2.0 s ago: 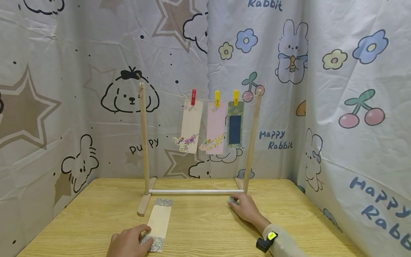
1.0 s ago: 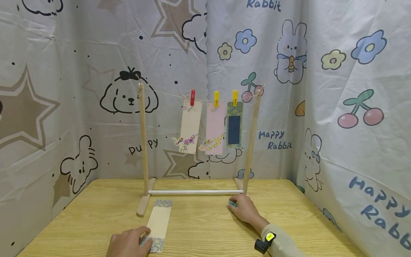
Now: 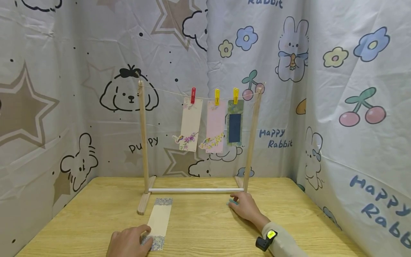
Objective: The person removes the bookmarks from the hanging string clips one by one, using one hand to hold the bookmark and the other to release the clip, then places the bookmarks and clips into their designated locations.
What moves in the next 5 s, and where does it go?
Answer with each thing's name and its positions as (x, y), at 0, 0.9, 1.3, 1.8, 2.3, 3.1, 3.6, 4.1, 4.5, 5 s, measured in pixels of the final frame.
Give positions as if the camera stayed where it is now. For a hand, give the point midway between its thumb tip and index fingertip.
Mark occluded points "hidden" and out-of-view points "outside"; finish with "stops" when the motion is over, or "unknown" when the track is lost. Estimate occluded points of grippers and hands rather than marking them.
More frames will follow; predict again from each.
left hand: (154, 233) (155, 231) (155, 228) (156, 224) (158, 217) (164, 204) (166, 194) (169, 185) (171, 179) (172, 174)
right hand: (228, 197) (229, 193) (228, 191) (227, 189) (229, 185) (230, 181) (228, 178) (228, 174) (228, 171) (229, 166)

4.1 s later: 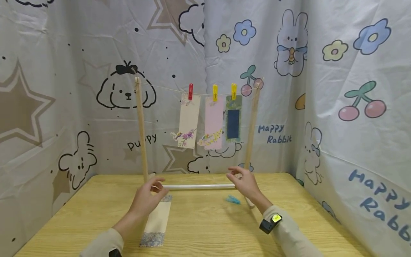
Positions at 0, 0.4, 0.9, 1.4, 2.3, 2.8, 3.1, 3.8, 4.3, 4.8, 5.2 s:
left hand: (168, 182) (170, 176) (171, 171) (172, 162) (172, 152) (175, 149) (176, 147) (179, 145) (180, 144) (181, 145) (184, 146)
right hand: (227, 170) (227, 167) (228, 162) (227, 155) (227, 144) (227, 141) (225, 138) (224, 134) (224, 131) (221, 129) (221, 128)

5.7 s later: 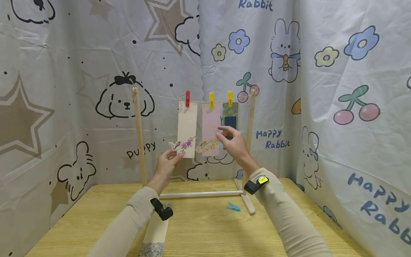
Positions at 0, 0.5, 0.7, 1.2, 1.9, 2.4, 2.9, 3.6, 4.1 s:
right hand: (216, 131) (214, 128) (214, 127) (210, 124) (208, 120) (206, 117) (203, 112) (198, 102) (196, 100)

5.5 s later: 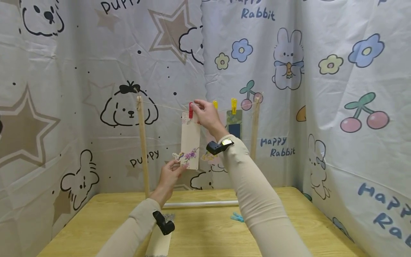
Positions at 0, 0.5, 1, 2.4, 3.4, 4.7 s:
red clothespin: (191, 111) (192, 111) (192, 111) (194, 106) (198, 102) (199, 106)
right hand: (192, 103) (191, 106) (193, 107) (199, 102) (202, 99) (203, 103)

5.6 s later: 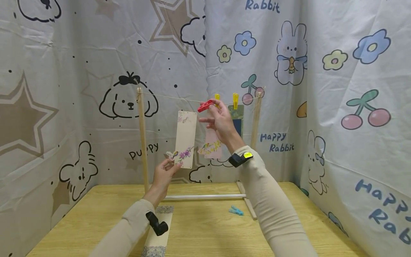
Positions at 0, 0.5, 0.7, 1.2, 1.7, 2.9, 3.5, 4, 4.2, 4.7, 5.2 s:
cream bookmark with bird and purple flowers: (185, 139) (184, 143) (184, 144) (183, 147) (184, 150) (182, 161) (178, 166) (176, 174) (174, 176) (170, 183) (169, 189)
red clothespin: (205, 106) (208, 111) (209, 113) (210, 119) (211, 125) (214, 139) (218, 148) (219, 157) (220, 161) (222, 170) (224, 178)
left hand: (180, 163) (179, 165) (179, 166) (179, 170) (179, 173) (176, 184) (172, 189) (170, 197) (168, 199) (162, 203) (159, 207)
right hand: (209, 103) (212, 109) (212, 111) (213, 116) (214, 121) (218, 134) (220, 143) (222, 151) (222, 156) (223, 164) (225, 172)

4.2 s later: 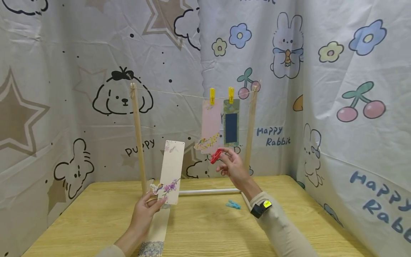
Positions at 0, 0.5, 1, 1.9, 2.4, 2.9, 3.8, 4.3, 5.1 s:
cream bookmark with bird and purple flowers: (171, 172) (167, 179) (166, 184) (166, 198) (166, 203) (164, 212) (160, 221) (160, 223) (159, 226)
red clothespin: (216, 156) (219, 165) (221, 173) (225, 186) (229, 196) (231, 201) (232, 209) (233, 213) (230, 207)
left hand: (165, 194) (159, 199) (156, 203) (154, 215) (154, 218) (154, 218) (149, 226) (150, 230) (149, 236)
right hand: (218, 150) (219, 159) (222, 166) (225, 179) (228, 188) (229, 194) (228, 201) (227, 203) (224, 205)

